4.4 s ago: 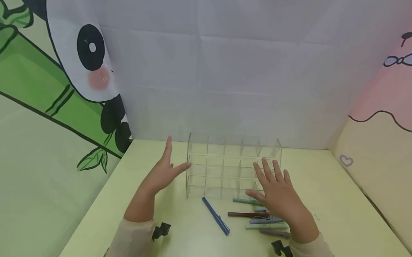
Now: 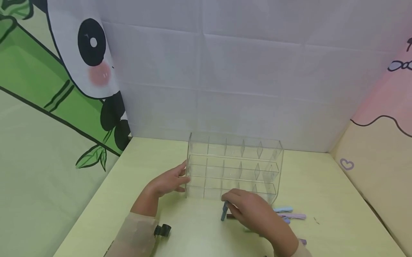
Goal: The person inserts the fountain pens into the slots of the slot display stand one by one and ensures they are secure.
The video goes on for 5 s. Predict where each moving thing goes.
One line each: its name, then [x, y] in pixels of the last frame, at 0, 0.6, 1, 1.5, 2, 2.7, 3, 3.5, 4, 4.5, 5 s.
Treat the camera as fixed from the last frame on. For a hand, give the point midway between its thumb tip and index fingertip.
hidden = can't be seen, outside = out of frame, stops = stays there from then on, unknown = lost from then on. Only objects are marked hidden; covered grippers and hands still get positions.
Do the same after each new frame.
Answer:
dark blue fountain pen: [225, 208] [223, 208] [226, 203] [242, 185] [244, 165] [242, 137] [242, 132] [243, 132] [242, 132] [237, 134] [229, 139]
right hand: [218, 202] [214, 201] [216, 190] [241, 168] [245, 147] [244, 119] [246, 116] [248, 117] [248, 117] [240, 122] [231, 129]

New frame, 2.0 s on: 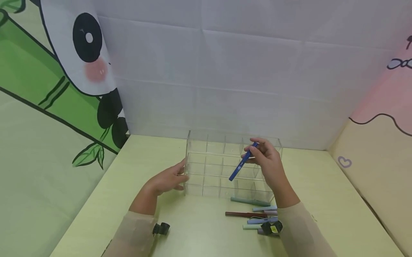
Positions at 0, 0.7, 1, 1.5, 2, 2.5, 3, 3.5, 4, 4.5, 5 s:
dark blue fountain pen: [243, 161] [241, 133] [241, 128] [242, 128] [241, 128] [236, 131] [228, 135] [225, 138] stops
right hand: [244, 143] [243, 115] [245, 112] [248, 113] [247, 114] [239, 118] [230, 125] [228, 129] [226, 130] [225, 131] [233, 123]

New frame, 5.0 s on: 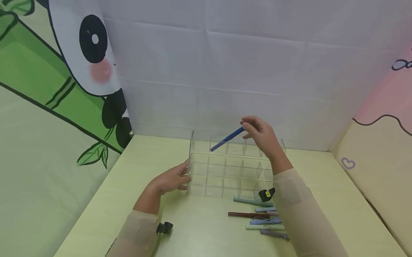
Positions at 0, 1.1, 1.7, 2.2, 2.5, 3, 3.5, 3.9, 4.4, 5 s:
pale lavender fountain pen: hidden [288, 213] [288, 213] [288, 213] [288, 213] [286, 213] [288, 207] [284, 201] [277, 199] [275, 184]
right hand: [236, 122] [287, 166] [291, 195] [290, 209] [288, 212] [291, 213] [292, 203] [281, 194] [269, 190] [270, 171]

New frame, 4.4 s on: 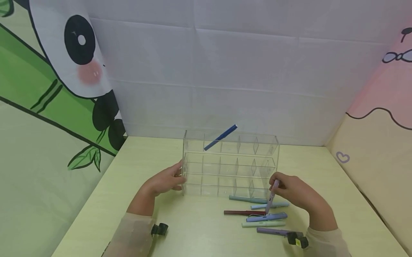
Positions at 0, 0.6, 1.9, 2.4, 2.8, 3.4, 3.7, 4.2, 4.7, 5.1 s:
pale lavender fountain pen: [272, 196] [268, 182] [262, 124] [255, 127] [246, 132] [238, 137] stops
right hand: [264, 187] [264, 168] [267, 110] [257, 115] [248, 121] [242, 125] [242, 125] [242, 124] [258, 116] [280, 132]

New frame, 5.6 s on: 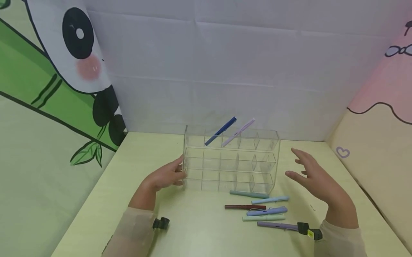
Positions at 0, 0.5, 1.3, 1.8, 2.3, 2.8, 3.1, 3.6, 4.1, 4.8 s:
light sky-blue fountain pen: [270, 200] [270, 200] [270, 200] [274, 196] [280, 189] [280, 174] [284, 166] [277, 160] [278, 127] [263, 129]
right hand: [282, 159] [275, 186] [277, 200] [283, 194] [275, 183] [276, 167] [280, 153] [282, 145] [285, 113] [267, 114]

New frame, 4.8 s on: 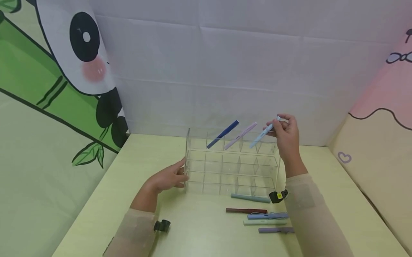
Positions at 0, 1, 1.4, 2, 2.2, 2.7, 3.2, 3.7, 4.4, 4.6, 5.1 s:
light sky-blue fountain pen: [265, 132] [258, 136] stops
dark brown fountain pen: [247, 211] [247, 211] [247, 211] [247, 211] [247, 211] [247, 211] [247, 211] [246, 210] [246, 206] [248, 202] [237, 198]
right hand: [269, 117] [263, 122] [263, 123] [291, 126] [296, 136] [274, 166] [253, 203] [254, 207] [253, 204] [250, 199] [234, 195]

